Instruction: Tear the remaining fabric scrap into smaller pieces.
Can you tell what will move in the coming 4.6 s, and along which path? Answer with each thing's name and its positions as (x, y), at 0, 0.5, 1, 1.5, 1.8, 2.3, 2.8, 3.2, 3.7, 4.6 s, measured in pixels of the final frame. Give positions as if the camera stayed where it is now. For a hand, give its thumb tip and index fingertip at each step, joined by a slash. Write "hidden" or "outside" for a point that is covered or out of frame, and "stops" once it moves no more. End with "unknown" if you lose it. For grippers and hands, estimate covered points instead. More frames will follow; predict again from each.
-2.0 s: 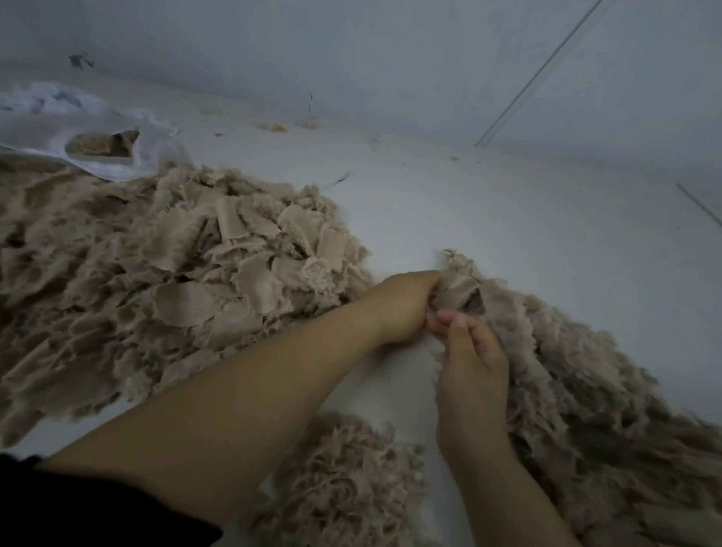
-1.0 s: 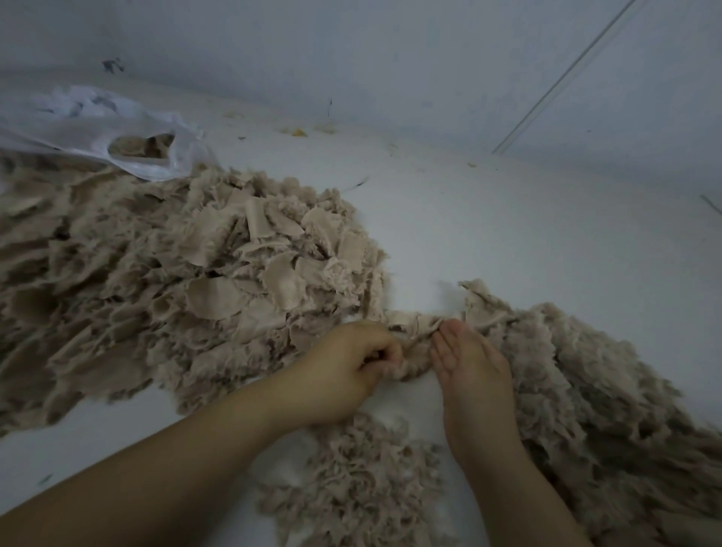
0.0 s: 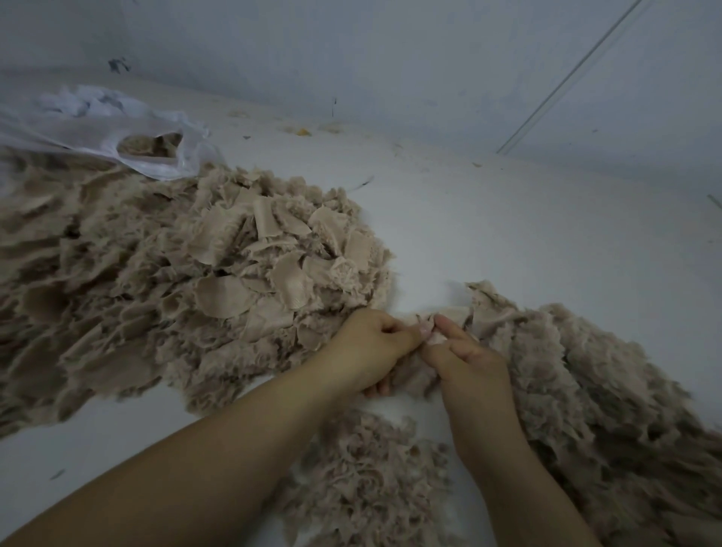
beige fabric scrap: (419, 361) (424, 359) (414, 347) hidden hidden hidden hidden hidden hidden hidden
beige fabric scrap: hidden hidden hidden (416, 333) (415, 331) (413, 328) (404, 343) (409, 350) (398, 364) (401, 356)
left hand: (429, 323)/(413, 359) (421, 305)/(416, 352) (410, 344)/(402, 373) (408, 340)/(407, 330) (401, 350)/(406, 358) (381, 314)/(389, 311) (400, 330)/(391, 342) (396, 351)/(395, 337) (398, 353)/(404, 335) (403, 327)/(393, 304)
right hand: (422, 349)/(417, 369) (430, 342)/(416, 329) (428, 330)/(411, 334) (449, 326)/(430, 326) (447, 322)/(429, 312) (440, 324)/(427, 321) (429, 326)/(420, 313) (445, 324)/(433, 314) (448, 319)/(418, 313) (408, 335)/(393, 334)

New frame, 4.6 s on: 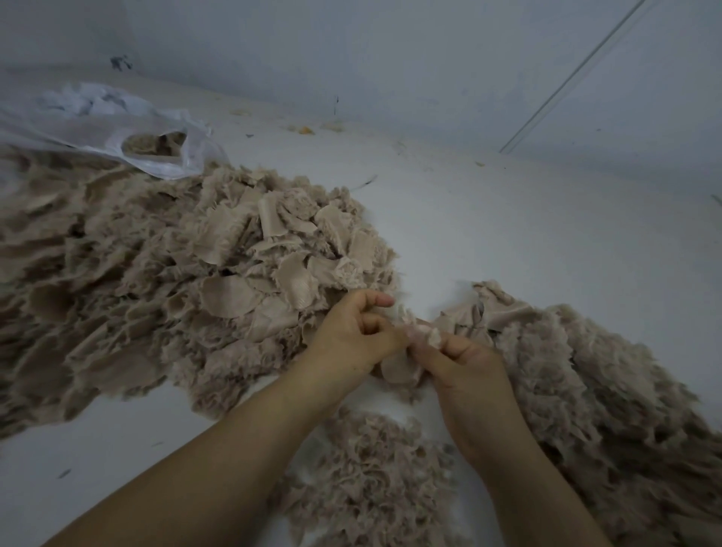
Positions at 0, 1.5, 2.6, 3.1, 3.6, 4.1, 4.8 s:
beige fabric scrap: (457, 319) (457, 319) (429, 349) (420, 323) (414, 353) (426, 334) (427, 344)
left hand: (409, 327)/(398, 304) (406, 394)/(394, 389) (415, 349)/(422, 353) (410, 317)/(404, 329) (412, 310)/(414, 324) (420, 316)/(408, 346) (406, 423)/(381, 415)
right hand: (413, 335)/(398, 335) (420, 329)/(414, 364) (465, 321)/(449, 313) (432, 316)/(405, 336) (423, 326)/(401, 348) (435, 325)/(410, 345) (427, 325)/(423, 362)

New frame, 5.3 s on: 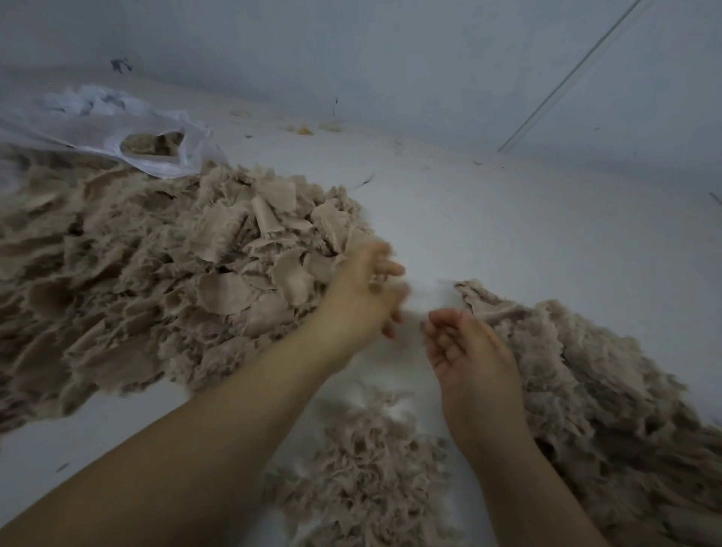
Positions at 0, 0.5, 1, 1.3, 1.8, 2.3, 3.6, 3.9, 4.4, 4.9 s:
beige fabric scrap: hidden (436, 336) (419, 307) (426, 317) (417, 326) (423, 320) (283, 205) stops
beige fabric scrap: hidden hidden hidden hidden hidden hidden hidden (443, 335) (424, 325) (410, 343)
left hand: (402, 284)/(393, 247) (415, 338)/(416, 350) (401, 313)/(406, 319) (413, 315)/(418, 290) (414, 305)/(394, 334) (428, 321)/(410, 354) (469, 324)/(481, 315) (443, 335)/(441, 326) (408, 325)/(408, 330) (393, 317)/(415, 307)
right hand: (461, 314)/(434, 317) (471, 319)/(469, 309) (430, 313)/(418, 317) (436, 318)/(416, 329) (428, 316)/(412, 316) (432, 314)/(419, 340) (485, 311)/(479, 297) (488, 332)/(485, 317) (447, 316)/(433, 315) (424, 323)/(408, 332)

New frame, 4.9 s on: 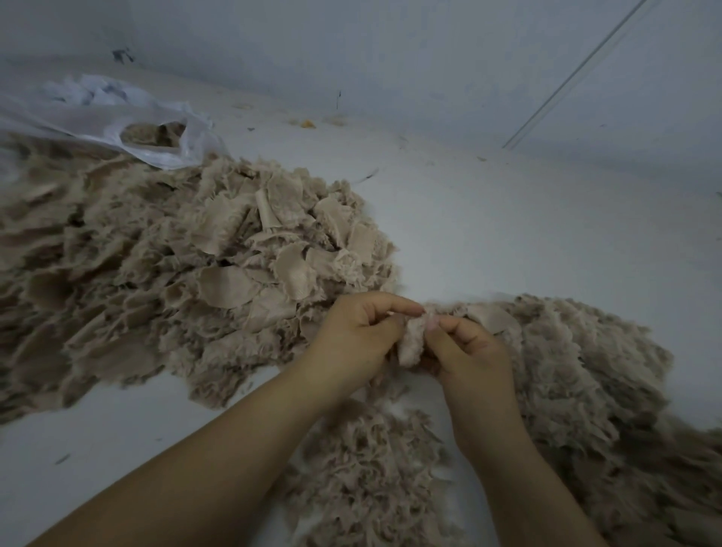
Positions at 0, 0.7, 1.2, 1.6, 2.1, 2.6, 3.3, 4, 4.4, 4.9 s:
beige fabric scrap: (413, 339) (422, 336) (435, 332) (414, 341) (408, 338) (413, 339) hidden hidden hidden hidden
beige fabric scrap: hidden hidden hidden hidden hidden hidden (434, 299) (415, 328) stops
left hand: (397, 313)/(419, 304) (415, 310)/(412, 322) (425, 330)/(424, 310) (407, 317)/(405, 343) (373, 293)/(383, 318) (408, 324)/(397, 354) (405, 316)/(405, 325) (415, 306)/(413, 317) (410, 306)/(400, 312) (405, 340)/(403, 318)
right hand: (428, 319)/(412, 328) (429, 317)/(414, 334) (455, 306)/(426, 342) (421, 320)/(413, 342) (422, 325)/(407, 335) (429, 320)/(410, 327) (466, 311)/(455, 303) (426, 317)/(412, 328) (442, 307)/(423, 329) (440, 313)/(428, 346)

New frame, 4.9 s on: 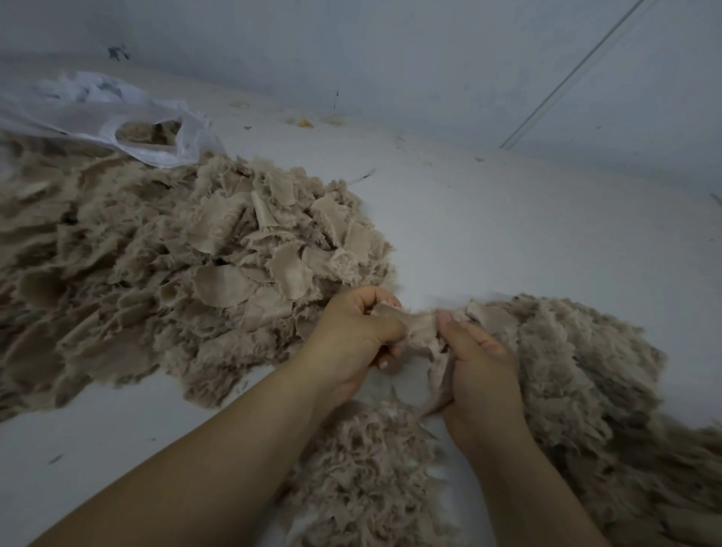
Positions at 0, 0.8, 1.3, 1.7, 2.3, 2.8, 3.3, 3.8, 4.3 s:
beige fabric scrap: (415, 328) (401, 335) (417, 332) (408, 331) hidden hidden hidden hidden hidden
beige fabric scrap: (439, 387) (434, 387) (435, 386) (440, 382) (434, 354) (413, 342) (431, 355) (439, 353) (336, 187)
left hand: (401, 340)/(399, 317) (400, 276)/(398, 288) (417, 325)/(417, 319) (389, 332)/(370, 347) (452, 366)/(429, 342) (396, 304)/(403, 317) (424, 349)/(392, 379) (416, 421)/(405, 415) (354, 259)/(358, 233)
right hand: (436, 312)/(424, 345) (429, 313)/(407, 338) (437, 310)/(412, 330) (442, 311)/(424, 336) (446, 313)/(424, 322) (417, 316)/(403, 346) (432, 312)/(421, 316) (440, 312)/(426, 316) (462, 313)/(454, 309)

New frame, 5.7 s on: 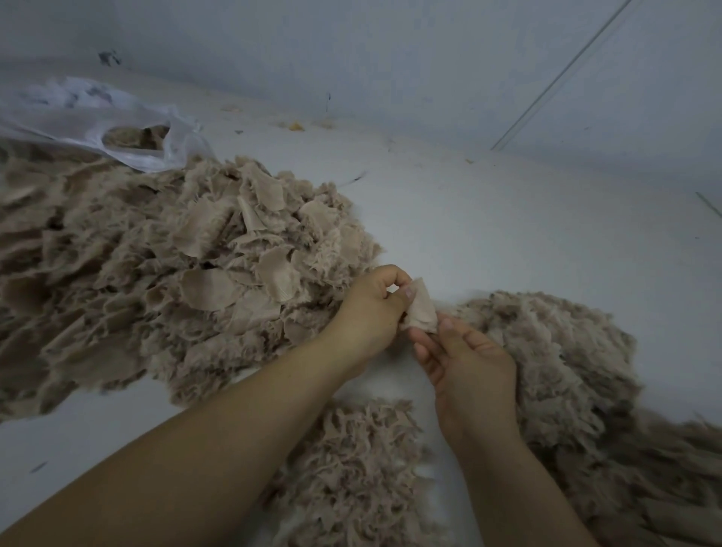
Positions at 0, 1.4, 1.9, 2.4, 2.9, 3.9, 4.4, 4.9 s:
beige fabric scrap: (420, 308) (399, 322) (264, 188) stops
beige fabric scrap: hidden hidden hidden (428, 324) (400, 332) (393, 325) (387, 350) (328, 242)
left hand: (408, 286)/(412, 299) (385, 316)/(386, 323) (389, 316)/(391, 285) (418, 315)/(417, 334) (391, 300)/(399, 329) (381, 306)/(389, 331) (400, 319)/(382, 349) (334, 249)/(336, 259)
right hand: (440, 320)/(427, 314) (416, 319)/(413, 316) (450, 321)/(446, 304) (441, 324)/(440, 309) (419, 315)/(409, 317) (420, 307)/(404, 336) (420, 310)/(418, 341) (380, 334)/(365, 354)

